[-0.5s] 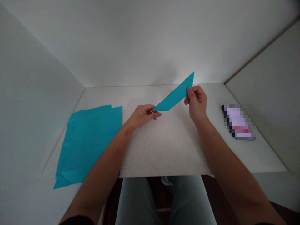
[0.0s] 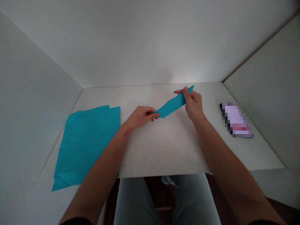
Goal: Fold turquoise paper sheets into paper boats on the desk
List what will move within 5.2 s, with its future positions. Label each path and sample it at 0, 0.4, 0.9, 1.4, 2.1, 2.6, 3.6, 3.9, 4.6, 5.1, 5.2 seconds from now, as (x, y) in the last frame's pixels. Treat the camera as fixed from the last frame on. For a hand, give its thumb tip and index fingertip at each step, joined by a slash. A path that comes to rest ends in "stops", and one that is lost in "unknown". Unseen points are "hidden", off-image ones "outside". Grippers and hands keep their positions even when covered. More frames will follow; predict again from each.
turquoise paper boat: (173, 104) (173, 105) (166, 103) (166, 105) (165, 116) (163, 116) (162, 109) (180, 97) (197, 92) stops
left hand: (160, 115)/(158, 118) (159, 115)/(157, 118) (154, 110)/(154, 111) (158, 114)/(155, 113) (158, 116)/(155, 111) (156, 114)/(157, 109) (156, 108)/(155, 99) (154, 105)/(153, 100) (153, 103)/(153, 101) (93, 63)/(106, 74) (78, 66)/(93, 73)
right hand: (183, 88)/(176, 94) (191, 84)/(177, 89) (189, 84)/(182, 88) (174, 96)/(174, 94) (168, 101)/(163, 99) (166, 102)/(164, 96) (164, 106)/(162, 97) (184, 95)/(184, 89) (174, 102)/(170, 98) (165, 109)/(162, 110) (165, 109)/(162, 110)

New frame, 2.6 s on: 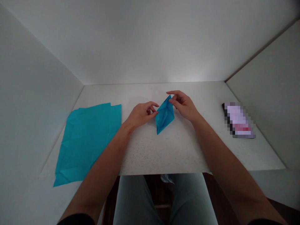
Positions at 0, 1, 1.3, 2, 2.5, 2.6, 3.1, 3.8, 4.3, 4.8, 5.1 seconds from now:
turquoise paper boat: (165, 114) (164, 108) (182, 95) (199, 92) stops
turquoise paper sheet: (86, 141) (86, 141) (86, 141) (86, 141) (86, 141) (86, 141) (87, 144) (132, 108) (146, 132) (153, 99) (157, 114)
left hand: (157, 113)/(158, 108) (158, 107)/(157, 98) (155, 103)/(154, 98) (155, 102)/(155, 99) (97, 59)/(109, 71) (81, 61)/(96, 69) (85, 191)/(87, 170) (81, 111)/(93, 103) (122, 133)/(104, 125) (168, 140)/(176, 137) (161, 143)/(164, 141)
right hand: (168, 100)/(166, 94) (166, 105)/(164, 96) (186, 94)/(187, 88) (176, 100)/(172, 96) (166, 108)/(163, 109) (167, 108)/(164, 108) (167, 108)/(164, 108) (174, 98)/(168, 96) (163, 109)/(162, 104) (184, 91)/(173, 89) (185, 88)/(172, 87)

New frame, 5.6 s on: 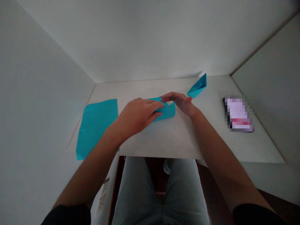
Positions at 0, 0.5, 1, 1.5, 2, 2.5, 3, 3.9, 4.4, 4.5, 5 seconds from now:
turquoise paper sheet: (157, 110) (153, 112) (157, 107) (157, 107) (158, 105) (157, 104) (156, 102) (157, 98) (157, 96) (157, 98) (161, 110)
left hand: (160, 114)/(161, 110) (148, 98)/(146, 98) (153, 114)/(151, 98) (148, 109)/(147, 97) (154, 119)/(156, 109) (154, 118)/(156, 108) (152, 116)/(156, 106) (154, 111)/(155, 104) (143, 90)/(142, 89) (145, 94)/(143, 91) (149, 103)/(148, 96)
right hand: (190, 97)/(163, 99) (160, 112)/(160, 102) (163, 113)/(161, 105) (162, 112)/(159, 106) (163, 118)/(160, 108) (163, 113)/(159, 109) (164, 115)/(159, 106) (167, 101)/(166, 101) (173, 91)/(176, 85) (170, 96)/(174, 88) (169, 102)/(171, 101)

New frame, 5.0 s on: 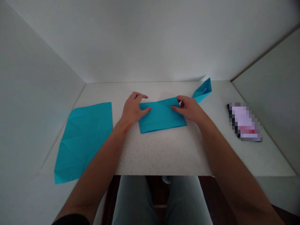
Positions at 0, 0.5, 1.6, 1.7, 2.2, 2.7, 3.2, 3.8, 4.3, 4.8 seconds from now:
turquoise paper sheet: (162, 115) (159, 119) (157, 118) (157, 118) (158, 121) (160, 121) stops
left hand: (149, 108)/(148, 100) (155, 114)/(156, 104) (158, 116)/(155, 105) (160, 120)/(159, 108) (158, 115)/(153, 103) (152, 100)/(148, 100) (155, 112)/(158, 108) (152, 118)/(153, 105) (154, 134)/(155, 116) (154, 126)/(158, 123)
right hand: (171, 107)/(173, 105) (164, 121)/(160, 112) (170, 111)/(170, 109) (168, 111)/(167, 108) (165, 114)/(159, 107) (165, 118)/(162, 112) (164, 118)/(162, 112) (161, 117)/(157, 111) (162, 118)/(158, 112) (163, 131)/(159, 114)

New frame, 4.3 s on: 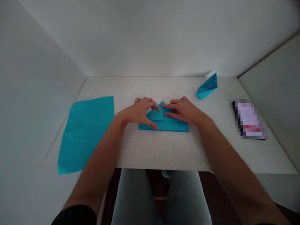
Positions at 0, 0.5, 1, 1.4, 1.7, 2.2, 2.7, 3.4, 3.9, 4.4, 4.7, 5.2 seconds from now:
turquoise paper sheet: (164, 119) (163, 119) (163, 119) (162, 119) (163, 119) (163, 119) (164, 120) (165, 109) (164, 114) (170, 115) stops
left hand: (156, 129)/(157, 112) (156, 121)/(160, 118) (159, 116)/(159, 111) (156, 121)/(151, 114) (148, 120)/(142, 111) (153, 120)/(147, 111) (155, 121)/(150, 110) (153, 108)/(152, 105) (149, 116)/(152, 115) (155, 118)/(159, 115) (149, 116)/(153, 112) (152, 114)/(151, 110)
right hand: (164, 113)/(160, 107) (165, 126)/(161, 110) (168, 116)/(172, 114) (171, 120)/(174, 108) (178, 122)/(179, 107) (173, 121)/(173, 111) (171, 122)/(169, 107) (174, 108)/(175, 106) (174, 117)/(170, 114) (169, 126)/(161, 116) (165, 125)/(160, 117) (164, 127)/(159, 118)

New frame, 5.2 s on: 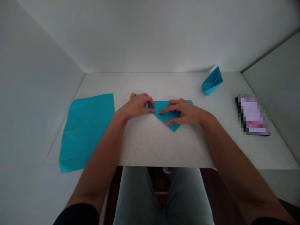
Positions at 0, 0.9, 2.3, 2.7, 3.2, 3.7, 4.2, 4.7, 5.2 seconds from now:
turquoise paper sheet: (172, 114) (162, 110) (158, 109) (158, 108) (158, 107) (159, 107) (160, 111) (160, 112) (159, 117)
left hand: (154, 111)/(152, 107) (153, 107)/(149, 105) (149, 96)/(156, 94) (144, 103)/(148, 94) (138, 101)/(142, 98) (139, 100)/(140, 99) (143, 107)/(145, 99) (144, 107)/(144, 99) (142, 109)/(147, 108)
right hand: (166, 125)/(161, 115) (167, 120)/(162, 111) (172, 112)/(170, 104) (176, 110)/(173, 100) (177, 110)/(173, 100) (178, 108)/(176, 97) (176, 112)/(173, 100) (175, 112)/(172, 101) (175, 115)/(174, 113)

